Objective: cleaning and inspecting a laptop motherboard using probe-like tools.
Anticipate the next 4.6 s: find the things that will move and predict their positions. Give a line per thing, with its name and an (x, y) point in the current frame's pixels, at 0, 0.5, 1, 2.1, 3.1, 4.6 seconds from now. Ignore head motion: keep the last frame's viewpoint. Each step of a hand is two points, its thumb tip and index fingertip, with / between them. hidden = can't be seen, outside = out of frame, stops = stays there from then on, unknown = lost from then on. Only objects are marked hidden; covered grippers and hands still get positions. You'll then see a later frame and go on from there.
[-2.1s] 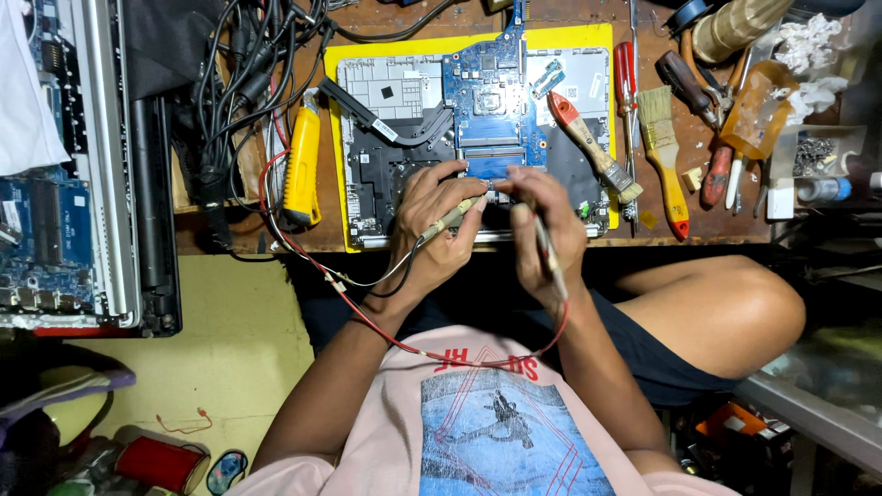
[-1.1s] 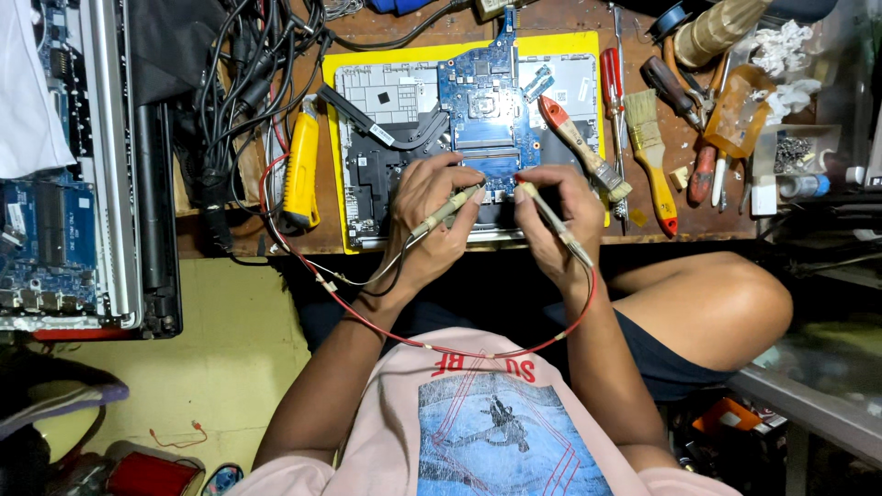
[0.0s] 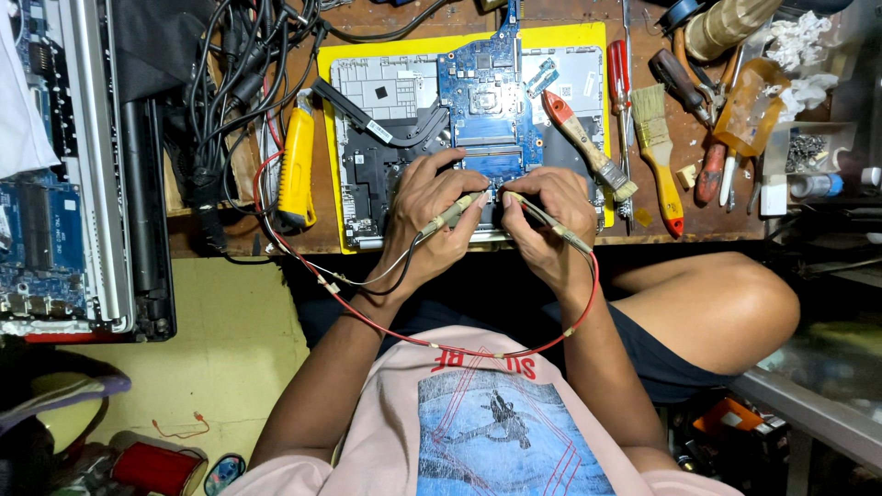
test probe with red lead: (550, 222) (548, 222) (549, 223) (572, 219) (564, 227) (561, 227)
right hand: (508, 193)/(507, 189) (505, 193)/(507, 189) (508, 192)/(507, 189) (543, 186)/(535, 171) (527, 195)/(531, 193) (524, 197)/(528, 199)

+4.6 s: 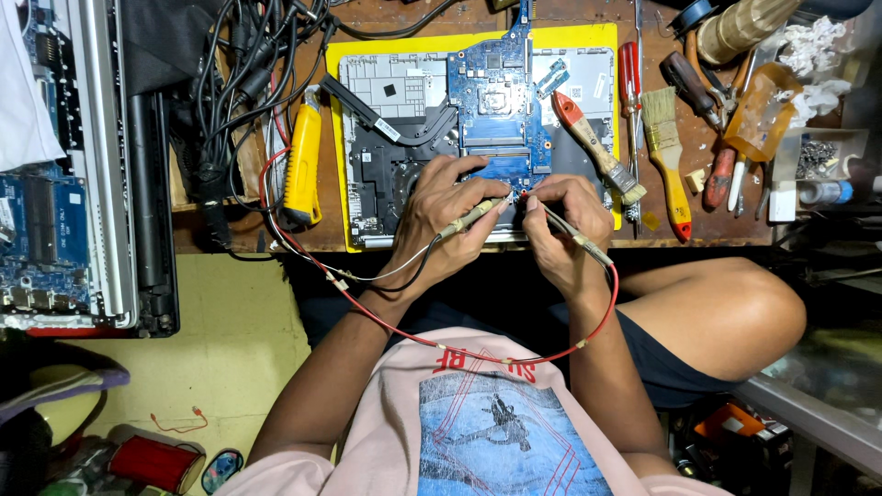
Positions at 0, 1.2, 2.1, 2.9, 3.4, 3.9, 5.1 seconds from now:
right hand: (532, 198)/(536, 199) (531, 194)/(534, 198) (530, 194)/(533, 198) (526, 192)/(526, 191) (525, 192)/(526, 190) (522, 192)/(524, 190) (516, 191)/(517, 187)

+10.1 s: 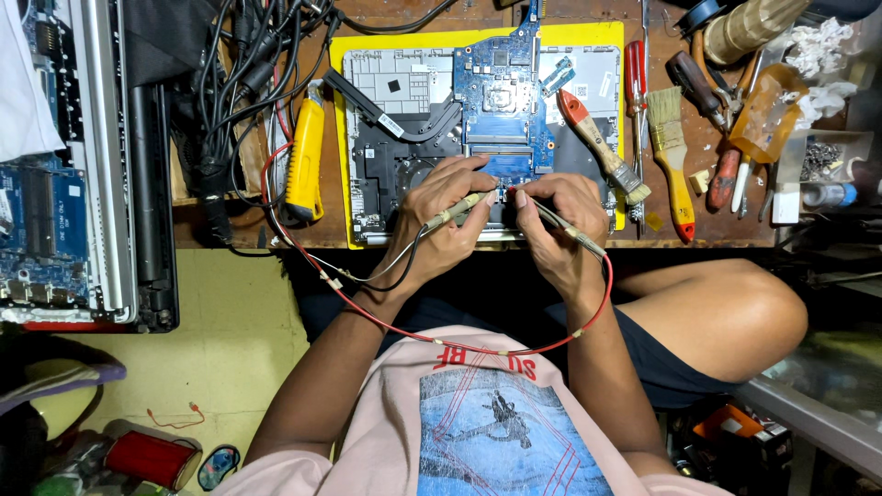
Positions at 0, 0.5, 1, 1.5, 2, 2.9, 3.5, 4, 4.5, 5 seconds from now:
test probe with black lead: (452, 211) (453, 210) (451, 210) (451, 210) (453, 209) (452, 209) (452, 209) (448, 211) (478, 197) (449, 186)
test probe with red lead: (564, 223) (560, 226) (563, 225) (562, 225) (562, 224) (561, 225) (561, 226) (633, 224) (599, 214) (593, 201)
left hand: (491, 192)/(492, 187) (492, 191)/(493, 187) (491, 193)/(492, 189) (491, 194)/(492, 188) (491, 193)/(492, 189) (491, 191)/(492, 189) (491, 192)/(491, 188) (488, 189)/(490, 182) (509, 176)/(513, 160) (478, 160)/(477, 143)
right hand: (519, 192)/(522, 190) (519, 193)/(521, 195) (519, 194)/(522, 192) (518, 193)/(521, 191) (518, 193)/(520, 193) (517, 193)/(520, 195) (518, 193)/(520, 197) (600, 183)/(610, 170) (580, 177)/(579, 160) (567, 158)/(566, 142)

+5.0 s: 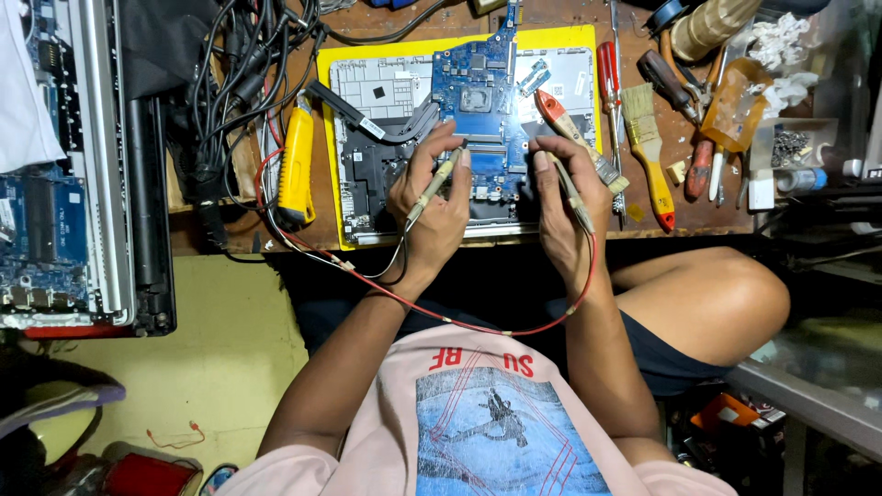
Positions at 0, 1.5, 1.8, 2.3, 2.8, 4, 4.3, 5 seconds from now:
blue laptop motherboard: (481, 116) (527, 129) stops
test probe with black lead: (434, 185) (430, 184) (425, 202) (445, 210) (451, 210) (453, 194) stops
test probe with red lead: (572, 193) (640, 242) (595, 211) (548, 222) stops
left hand: (461, 158)/(459, 142) (467, 159)/(473, 146) (462, 175)/(465, 163) (479, 190)/(478, 180) (482, 189)/(480, 181) (484, 183)/(480, 181) stops
right hand: (545, 154)/(543, 139) (637, 192)/(601, 157) (559, 174)/(573, 155) (504, 192)/(506, 184) stops

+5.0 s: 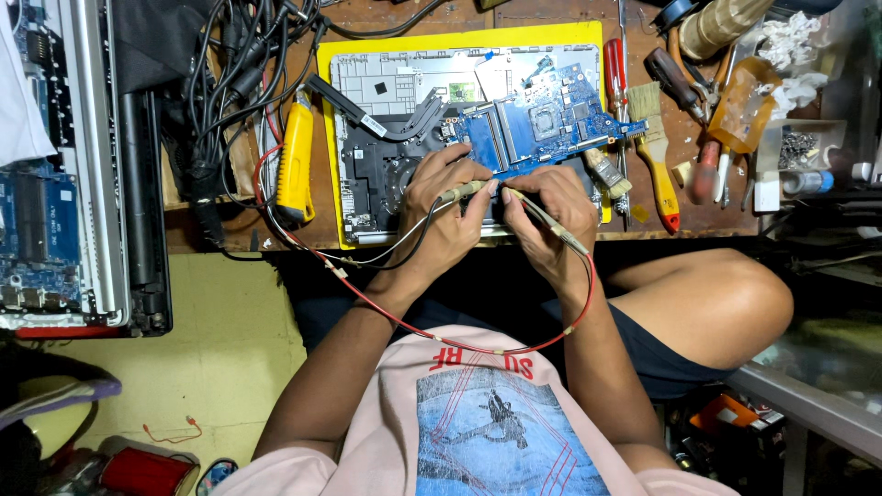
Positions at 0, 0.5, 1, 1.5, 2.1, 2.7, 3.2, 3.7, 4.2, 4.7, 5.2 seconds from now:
blue laptop motherboard: (531, 125) (530, 130) (540, 134) (468, 147) stops
test probe with black lead: (459, 193) (428, 190) (401, 192) (340, 176) (467, 169) stops
test probe with red lead: (547, 220) (616, 187) (622, 184) (541, 220) (549, 179) stops
left hand: (492, 180)/(487, 181) (461, 171)/(465, 162) (446, 164)/(445, 149) (387, 143)/(382, 130) (494, 152)/(494, 136) (495, 154)/(491, 144) stops
right hand: (506, 187)/(507, 184) (603, 134)/(600, 117) (595, 138)/(630, 108) (514, 180)/(532, 148) (511, 148)/(524, 129) (515, 153)/(521, 146) stops

